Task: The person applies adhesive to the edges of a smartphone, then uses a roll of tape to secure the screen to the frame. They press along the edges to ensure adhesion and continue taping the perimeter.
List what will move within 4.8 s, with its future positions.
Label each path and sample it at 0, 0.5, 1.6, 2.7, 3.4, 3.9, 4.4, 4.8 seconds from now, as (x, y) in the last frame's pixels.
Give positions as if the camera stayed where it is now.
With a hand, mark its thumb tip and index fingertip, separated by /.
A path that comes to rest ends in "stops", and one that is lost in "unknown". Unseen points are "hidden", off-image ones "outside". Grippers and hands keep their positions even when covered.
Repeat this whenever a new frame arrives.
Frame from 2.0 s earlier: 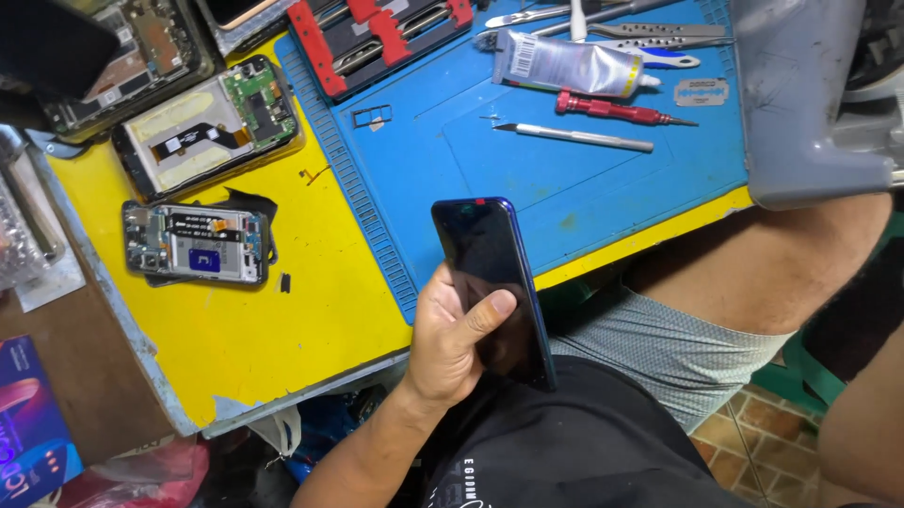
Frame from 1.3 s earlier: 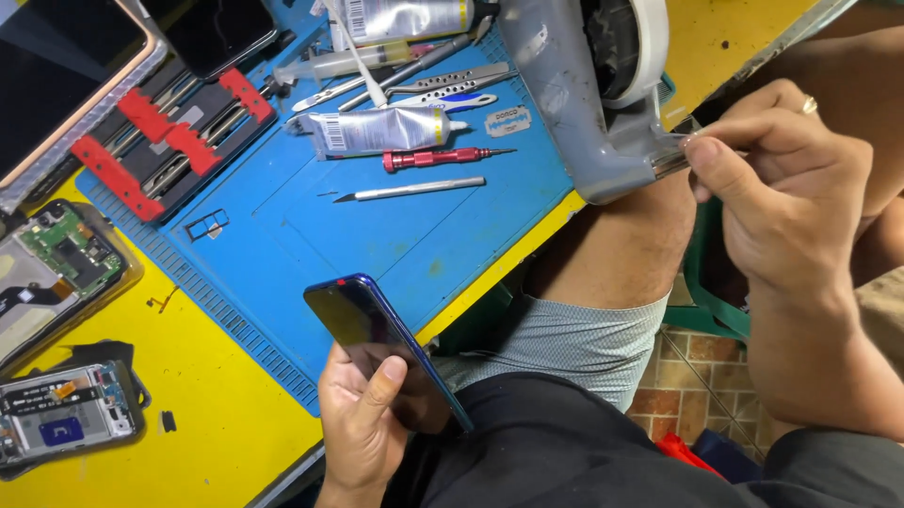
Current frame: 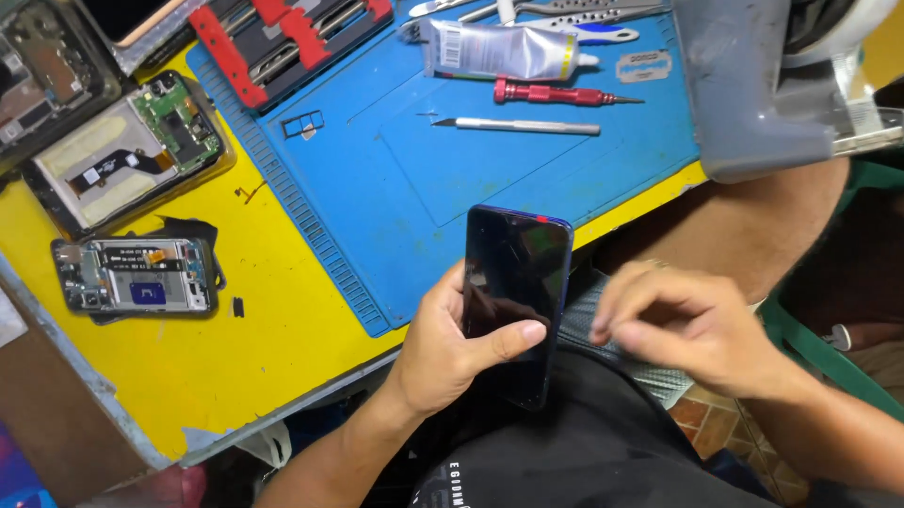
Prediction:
blue smartphone with black screen: (514, 301) (495, 310) (489, 314) (490, 331) (451, 302) (463, 296) (443, 292) (439, 292)
strip of clear tape: (582, 339) (534, 349) (529, 350) (518, 301) hidden hidden hidden hidden
strip of clear tape: hidden hidden hidden hidden hidden hidden (884, 129) (869, 165)
left hand: (539, 331)/(527, 272) (515, 342)/(503, 288) (511, 346)/(508, 290) (496, 348)/(503, 292) (455, 337)/(460, 285) (471, 336)/(469, 269) (451, 330)/(446, 270) (459, 329)/(449, 269)
right hand: (618, 330)/(616, 337) (543, 358)/(548, 362) (540, 355)/(540, 360) (515, 314)/(534, 296) outside/(881, 105) (866, 130)/(882, 120) (898, 140)/(896, 146) (869, 188)/(865, 184)

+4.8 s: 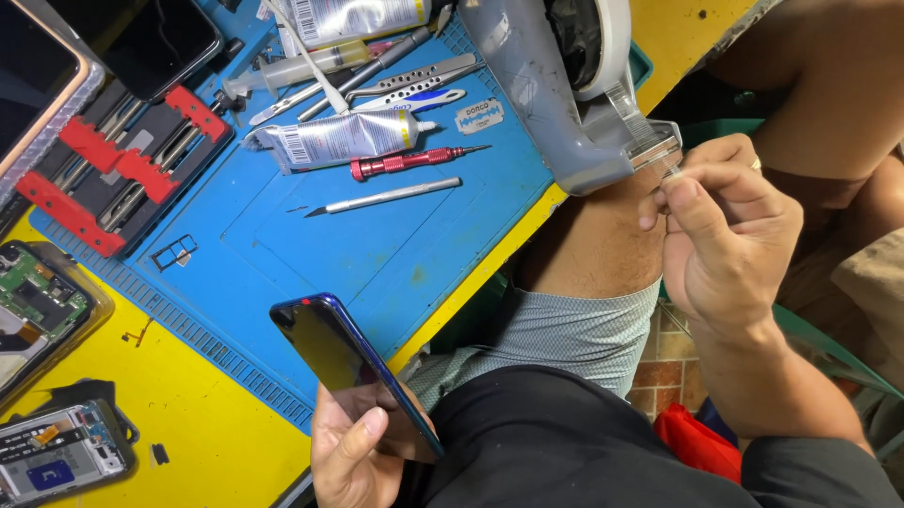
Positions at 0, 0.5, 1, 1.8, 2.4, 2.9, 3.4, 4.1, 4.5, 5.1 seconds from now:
blue smartphone with black screen: (355, 375) (362, 354) (347, 355) (336, 356) (332, 356) (343, 368) (333, 343) (344, 347) stops
strip of clear tape: (667, 167) (536, 292) (410, 412) (415, 405) (386, 423) (357, 438) hidden hidden hidden hidden
strip of clear tape: hidden hidden hidden hidden hidden hidden hidden (655, 130) (673, 147) hidden
left hand: (379, 410)/(363, 347) (408, 400)/(371, 336) (381, 415)/(345, 337) (377, 416)/(338, 346) (316, 378)/(334, 328) (339, 369)/(354, 371) (357, 407)/(342, 336) (367, 404)/(341, 346) (364, 404)/(360, 358) (376, 399)/(362, 364)
right hand: (673, 185)/(670, 182) (652, 192)/(653, 195) (424, 409)/(432, 413) (422, 405)/(430, 405) (386, 418)/(392, 409) (356, 427)/(361, 400) (797, 108)/(781, 74) (660, 133)/(681, 137) (685, 166)/(680, 180) (656, 164)/(658, 161)

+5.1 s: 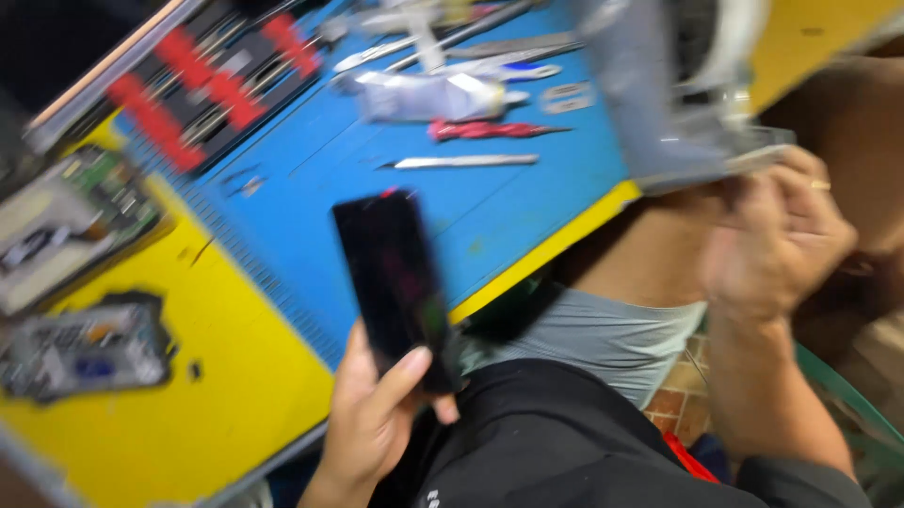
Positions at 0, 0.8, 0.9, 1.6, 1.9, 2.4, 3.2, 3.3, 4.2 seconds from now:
blue smartphone with black screen: (397, 292) (422, 325) (421, 339) (415, 405) (388, 384) (336, 285) (349, 296) (350, 294) (313, 327)
strip of clear tape: hidden hidden hidden (476, 374) (437, 371) (379, 267) (397, 280) (394, 278) (363, 256)
left hand: (424, 354)/(411, 319) (442, 397)/(414, 353) (413, 406)/(410, 361) (416, 390)/(420, 371) (408, 388)/(390, 379) (353, 281)/(331, 281) (373, 290)/(344, 291) (374, 287)/(346, 290) (314, 275)/(362, 303)
right hand: (748, 175)/(751, 171) (452, 328)/(471, 226) (462, 338)/(482, 240) (485, 368)/(483, 367) (453, 376)/(455, 377) (389, 272)/(400, 272) (405, 283)/(413, 283) (402, 280)/(410, 282) (348, 254)/(361, 216)

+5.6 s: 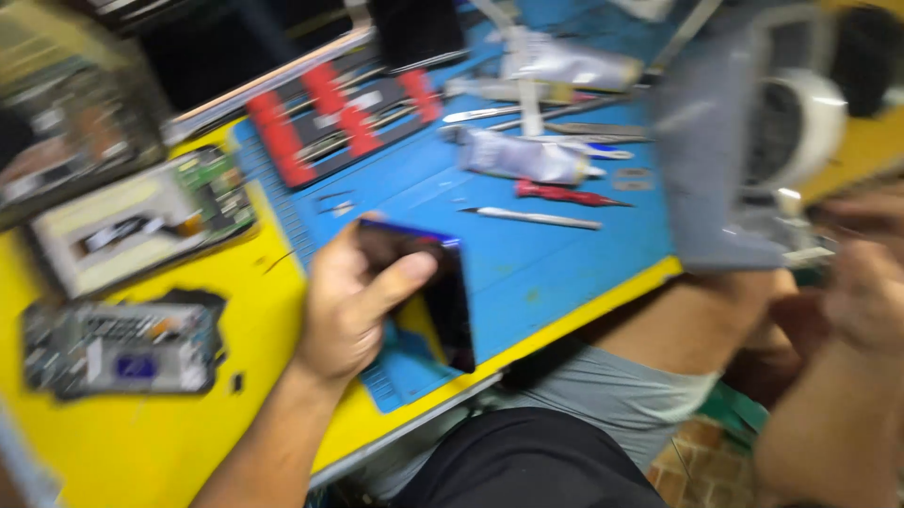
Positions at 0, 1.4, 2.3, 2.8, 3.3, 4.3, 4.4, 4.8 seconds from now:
blue smartphone with black screen: (424, 294) (433, 305) (408, 305) (391, 292) (398, 288) (430, 335) (429, 335) (428, 296)
strip of clear tape: hidden (816, 268) (544, 301) (458, 270) (466, 272) (456, 273) (458, 287) hidden
left hand: (426, 259)/(420, 247) (416, 262)/(420, 245) (444, 263)/(408, 246) (428, 255)/(399, 246) (445, 270)/(407, 248) (439, 273)/(447, 261) (440, 282)/(447, 263) (470, 330)/(418, 278)
right hand: (854, 243)/(836, 209) (821, 287)/(814, 286) (558, 304)/(567, 309) (467, 279)/(472, 277) (467, 276)/(475, 274) (458, 281)/(461, 261) (463, 308)/(462, 268) (504, 261)/(485, 267)

